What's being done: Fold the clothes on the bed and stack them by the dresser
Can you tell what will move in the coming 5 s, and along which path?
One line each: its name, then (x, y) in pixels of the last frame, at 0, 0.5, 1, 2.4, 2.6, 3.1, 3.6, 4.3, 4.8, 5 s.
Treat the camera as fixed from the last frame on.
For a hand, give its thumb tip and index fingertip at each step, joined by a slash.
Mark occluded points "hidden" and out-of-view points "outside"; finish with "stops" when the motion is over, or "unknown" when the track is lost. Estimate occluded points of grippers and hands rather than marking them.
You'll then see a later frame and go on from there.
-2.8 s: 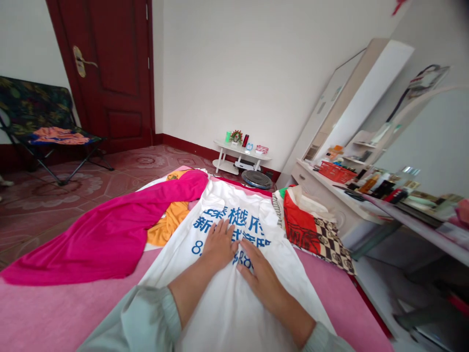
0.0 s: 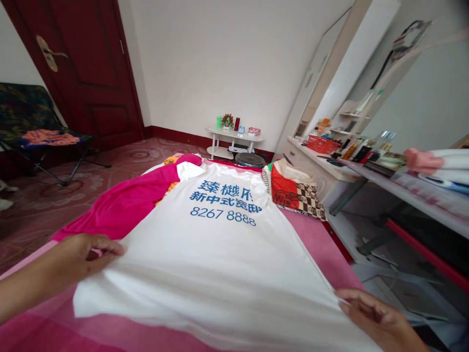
white T-shirt with blue lettering: (220, 244) (223, 232) stops
left hand: (119, 252)/(121, 253) (187, 232)/(193, 225) (219, 202)/(214, 192) stops
right hand: (338, 303)/(333, 296) (276, 260)/(270, 244) (260, 209)/(262, 201) (239, 200)/(244, 193) stops

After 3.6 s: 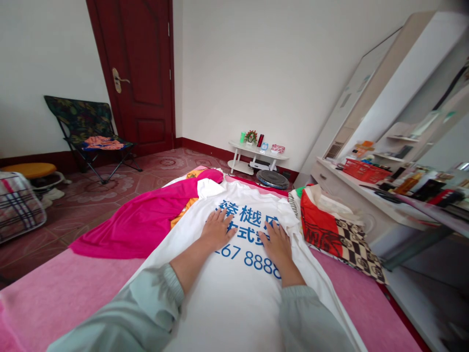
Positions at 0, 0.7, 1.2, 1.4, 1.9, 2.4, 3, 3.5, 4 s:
white T-shirt with blue lettering: (240, 270) (240, 270) (240, 270) (240, 270) (237, 264) (238, 269) (233, 278) (233, 282) (253, 260)

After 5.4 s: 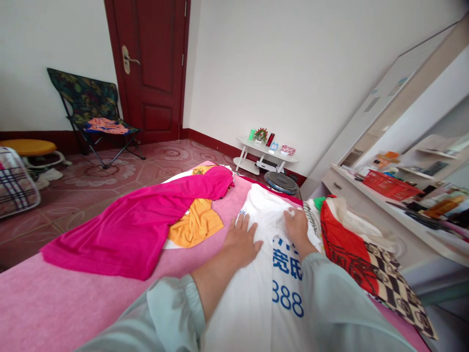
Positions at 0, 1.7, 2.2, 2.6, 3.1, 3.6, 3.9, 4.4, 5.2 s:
white T-shirt with blue lettering: (267, 274) (270, 279) (270, 279) (270, 279) (270, 279) (269, 278) (268, 279) (268, 279) (263, 286)
right hand: (287, 211)/(288, 209) (287, 226)/(295, 226) unknown

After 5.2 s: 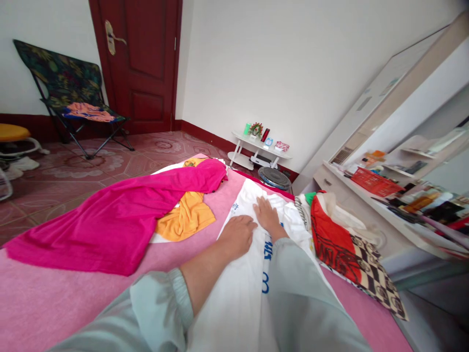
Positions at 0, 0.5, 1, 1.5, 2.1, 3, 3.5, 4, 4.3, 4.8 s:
white T-shirt with blue lettering: (256, 268) (256, 268) (256, 268) (256, 268) (259, 298) (254, 265) (255, 268) (253, 271) (251, 273) (244, 297)
left hand: (252, 233)/(259, 226) (249, 231)/(250, 213) (257, 246)/(252, 223) (254, 267)/(249, 240) (252, 271)/(252, 249) (251, 262)/(253, 247) (250, 262)/(253, 247) (249, 261)/(252, 243) (248, 259)/(252, 242) (248, 264)/(252, 251)
right hand: (257, 203)/(259, 196) (256, 213)/(260, 201) (260, 243)/(263, 227) outside/(315, 345) outside (299, 230)/(307, 224) (298, 224)/(301, 222) unknown

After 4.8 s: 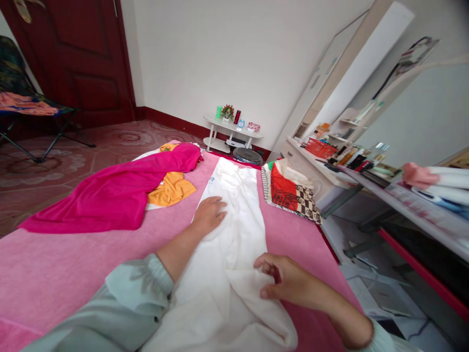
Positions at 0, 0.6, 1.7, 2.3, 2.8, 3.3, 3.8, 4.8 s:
white T-shirt with blue lettering: (229, 244) (231, 237) (228, 220) (228, 216) (230, 215) stops
left hand: (224, 212)/(227, 205) (226, 212)/(229, 211) (227, 179)/(222, 182) (223, 176)/(218, 169) unknown
right hand: (261, 294)/(258, 274) (233, 344)/(227, 341) (229, 232)/(226, 234) stops

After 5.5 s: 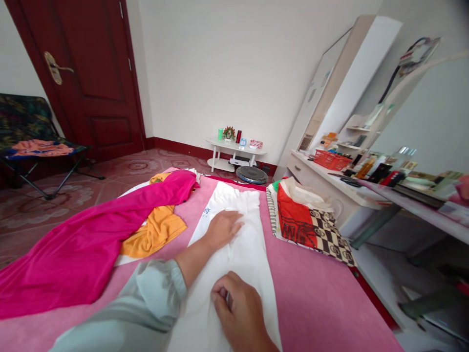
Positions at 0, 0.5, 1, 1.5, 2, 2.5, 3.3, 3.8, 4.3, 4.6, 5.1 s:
left hand: (238, 221)/(241, 215) (218, 209)/(218, 210) (213, 216)/(216, 215) (222, 215)/(223, 217) (218, 214)/(219, 213) (217, 214)/(219, 213) (227, 217)/(230, 214) (230, 227)/(230, 225) (225, 221)/(226, 221) (224, 220)/(225, 220) (222, 229)/(225, 224)
right hand: (222, 298)/(215, 299) (243, 207)/(242, 207) unknown

